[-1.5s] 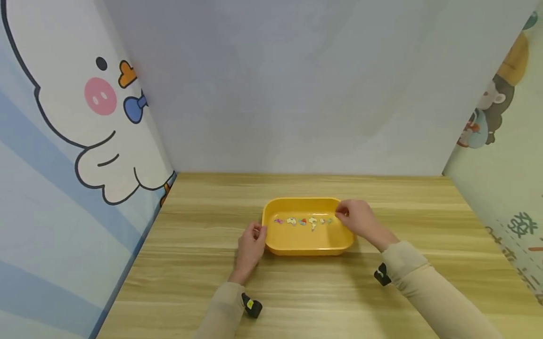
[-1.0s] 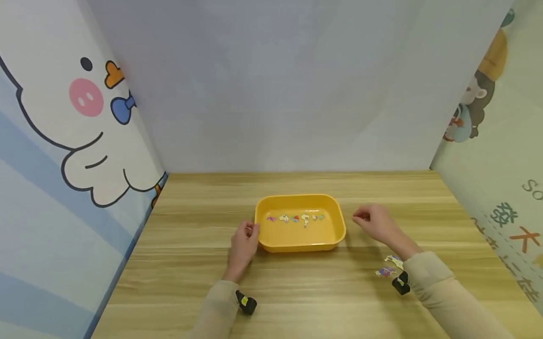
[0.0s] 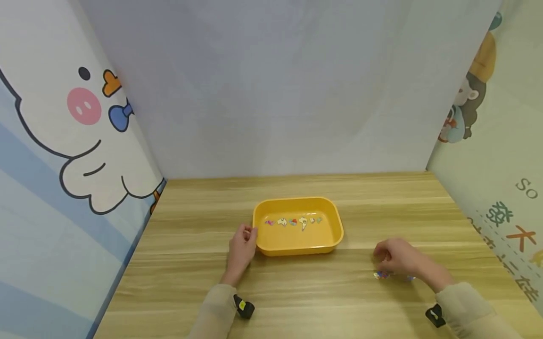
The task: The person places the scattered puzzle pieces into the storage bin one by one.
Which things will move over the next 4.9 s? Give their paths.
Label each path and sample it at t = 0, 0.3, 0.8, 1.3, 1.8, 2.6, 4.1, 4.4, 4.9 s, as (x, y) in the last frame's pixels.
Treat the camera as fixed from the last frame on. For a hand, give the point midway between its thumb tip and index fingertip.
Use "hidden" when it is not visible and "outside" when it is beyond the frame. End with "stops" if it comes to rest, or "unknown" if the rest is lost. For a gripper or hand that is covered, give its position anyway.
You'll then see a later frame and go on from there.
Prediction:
small purple unicorn puzzle piece: (383, 275) (380, 274) (380, 273) (380, 273) (380, 273) (380, 268) (332, 225) (326, 225) (316, 228)
right hand: (365, 257) (368, 265) (371, 267) (369, 266) (370, 266) (365, 260) (323, 221) (317, 220) (307, 221)

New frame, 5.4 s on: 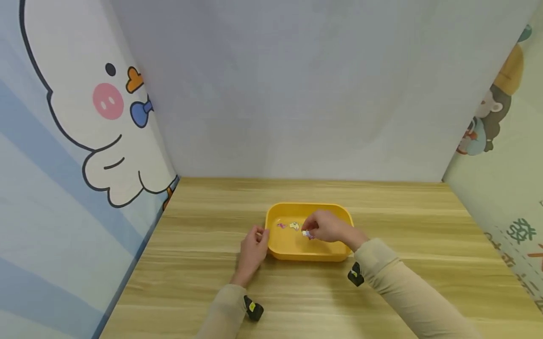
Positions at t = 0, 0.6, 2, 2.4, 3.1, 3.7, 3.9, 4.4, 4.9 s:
small purple unicorn puzzle piece: (309, 234) (297, 240) (289, 245) (290, 246) stops
right hand: (302, 228) (291, 235) (284, 240) (284, 240) (293, 229) (330, 234) (343, 240) (378, 263) (403, 274)

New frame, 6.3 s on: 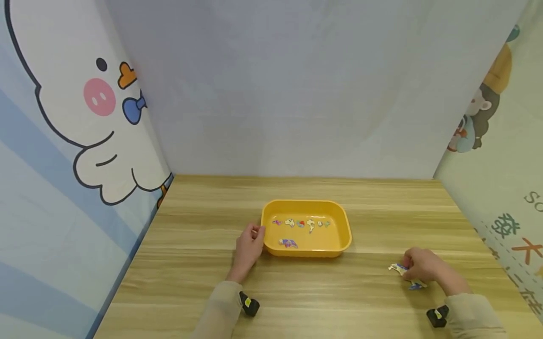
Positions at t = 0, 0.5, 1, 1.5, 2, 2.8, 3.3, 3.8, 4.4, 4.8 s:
long cream and blue puzzle piece: (406, 275) (406, 275) (384, 244) (374, 238) (364, 235) (349, 229) (333, 224) (322, 231) (319, 238) (316, 240)
right hand: (394, 266) (392, 262) (371, 236) (361, 228) (353, 225) (338, 220) (323, 216) (314, 223) (311, 229) (310, 233)

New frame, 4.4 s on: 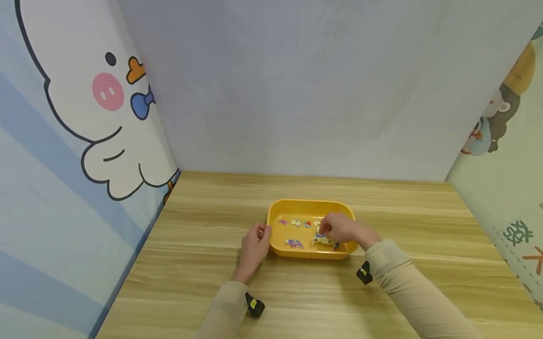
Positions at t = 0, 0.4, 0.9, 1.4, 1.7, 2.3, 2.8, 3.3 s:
right hand: (318, 230) (316, 234) (315, 234) (314, 233) (313, 233) (314, 233) (320, 228) (329, 229)

